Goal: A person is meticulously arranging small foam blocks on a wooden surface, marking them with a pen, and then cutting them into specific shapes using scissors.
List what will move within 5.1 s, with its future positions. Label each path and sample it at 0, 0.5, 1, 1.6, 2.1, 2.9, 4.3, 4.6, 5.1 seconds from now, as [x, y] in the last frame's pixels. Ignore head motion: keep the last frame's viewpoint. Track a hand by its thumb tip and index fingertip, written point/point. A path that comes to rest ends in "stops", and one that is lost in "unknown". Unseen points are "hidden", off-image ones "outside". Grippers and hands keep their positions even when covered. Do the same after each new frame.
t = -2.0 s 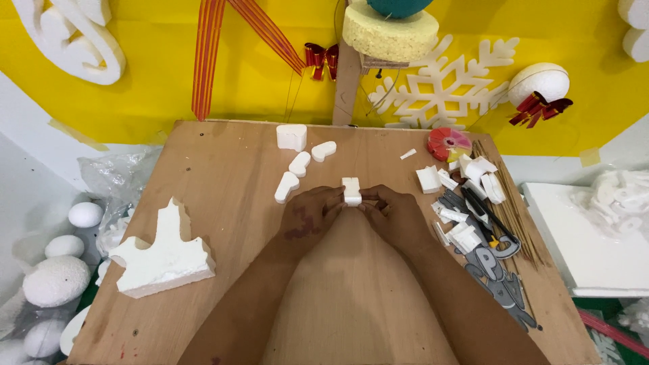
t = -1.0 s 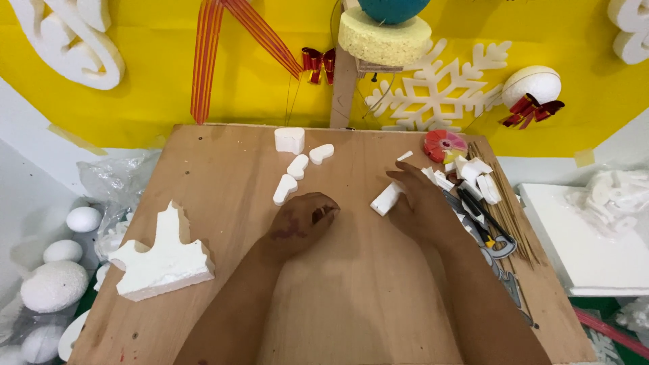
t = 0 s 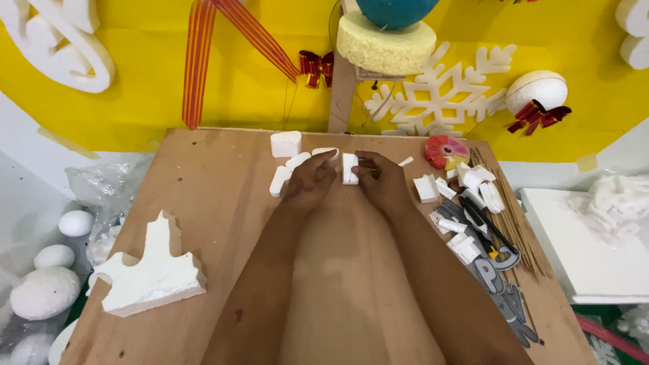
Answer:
left hand: [333, 171]/[332, 152] [333, 180]/[336, 154] [337, 178]/[343, 152] [336, 177]/[339, 153] [337, 179]/[341, 152] [336, 178]/[339, 153] [336, 179]/[340, 157] [335, 184]/[340, 159] [339, 184]/[341, 159]
right hand: [356, 166]/[358, 152] [353, 169]/[353, 154] [354, 170]/[354, 156] [349, 178]/[352, 157] [351, 180]/[352, 158] [352, 182]/[354, 160] stops

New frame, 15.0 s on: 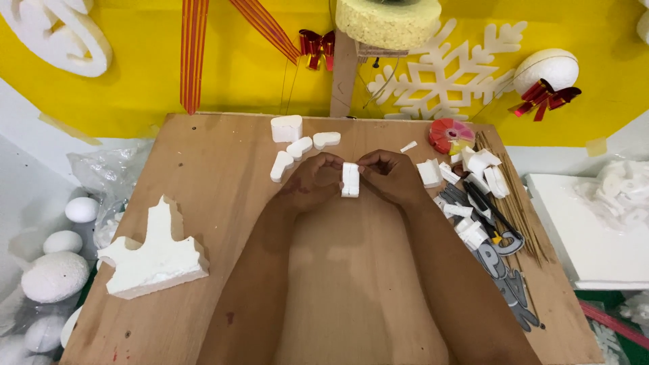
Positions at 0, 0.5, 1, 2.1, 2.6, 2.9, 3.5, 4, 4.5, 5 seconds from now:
white boot-shaped foam piece: [347, 179] [347, 180] [347, 182] [348, 184] [348, 185] [348, 186] [348, 188] [348, 189] [348, 193] [339, 220]
white boot-shaped foam piece: [354, 179] [354, 180] [354, 182] [355, 184] [355, 185] [354, 186] [355, 188] [355, 189] [355, 193] [363, 212]
left hand: [338, 187]/[342, 165] [336, 189]/[342, 165] [335, 188]/[341, 166] [337, 190]/[343, 170] [337, 192]/[342, 171] [340, 192]/[342, 171] [336, 198]/[341, 175] [338, 199]/[343, 176] [337, 202]/[341, 179] [319, 218]/[329, 193]
right hand: [361, 169]/[358, 165] [359, 170]/[358, 166] [361, 172]/[359, 168] [361, 176]/[359, 170] [360, 178]/[359, 173] [360, 178]/[358, 173] [360, 180]/[358, 174] [360, 181]/[359, 176] [360, 184]/[357, 179] [376, 205]/[375, 197]

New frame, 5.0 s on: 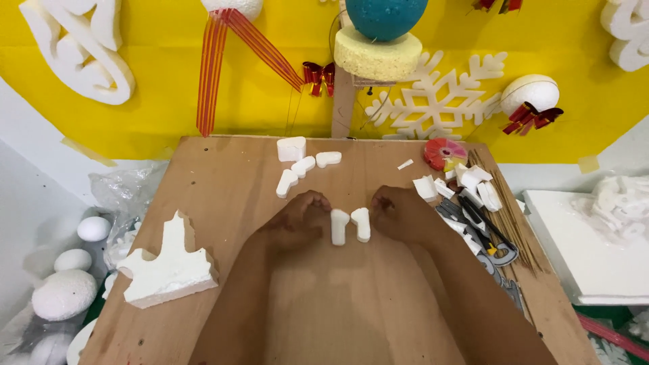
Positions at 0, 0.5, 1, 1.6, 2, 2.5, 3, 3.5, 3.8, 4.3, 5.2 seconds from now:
white boot-shaped foam piece: [339, 226] [339, 226] [346, 260] [276, 221] [274, 214] [271, 210] [271, 208] [274, 210] stops
white boot-shaped foam piece: [362, 224] [362, 226] [361, 225] [360, 223] [359, 222] [359, 225] [357, 223] [360, 221] [367, 223] [371, 230] [278, 182]
left hand: [321, 229]/[330, 207] [325, 233]/[337, 217] [334, 250]/[341, 235] [271, 237]/[266, 217] [272, 230]/[264, 216] [272, 227]/[264, 211] [272, 225]/[262, 208] [295, 202]/[296, 214] [353, 245]/[350, 216] [357, 240]/[357, 234] [273, 199]/[265, 179]
right hand: [374, 217]/[373, 210] [366, 235]/[350, 216] [353, 249]/[344, 239] [356, 240]/[348, 222] [357, 238]/[347, 223] [356, 239]/[347, 225] [360, 230]/[353, 216] [366, 234]/[373, 208] [373, 233]/[362, 216] [381, 226]/[367, 218] [324, 265]/[312, 241]

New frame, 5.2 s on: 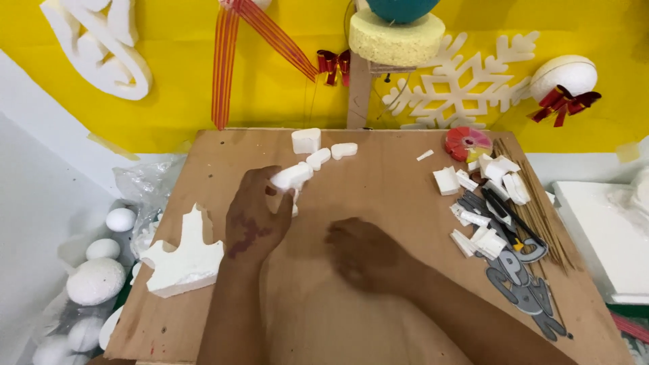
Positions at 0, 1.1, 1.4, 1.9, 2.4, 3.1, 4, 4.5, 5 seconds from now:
white boot-shaped foam piece: [294, 207] [356, 231] [354, 231] [354, 231] [290, 220] [289, 203] stops
white boot-shaped foam piece: [292, 177] [287, 204] [287, 205] [285, 204] [271, 175] [283, 186] [491, 175] [469, 193] [469, 193]
left hand: [287, 194]/[279, 174] [297, 219]/[279, 208] [297, 218]/[281, 207] [291, 216]/[276, 208] [274, 192]/[257, 181] [279, 199]/[272, 187] [350, 237]/[369, 229] [355, 258]/[365, 242] [273, 195]/[287, 182]
right hand: [339, 261]/[327, 237] [360, 255]/[350, 236] [361, 255]/[351, 237] [361, 253]/[350, 239] [308, 252]/[292, 235] [308, 233]/[301, 219] [482, 182]/[494, 161] [501, 168]/[497, 189] [304, 235]/[309, 236]

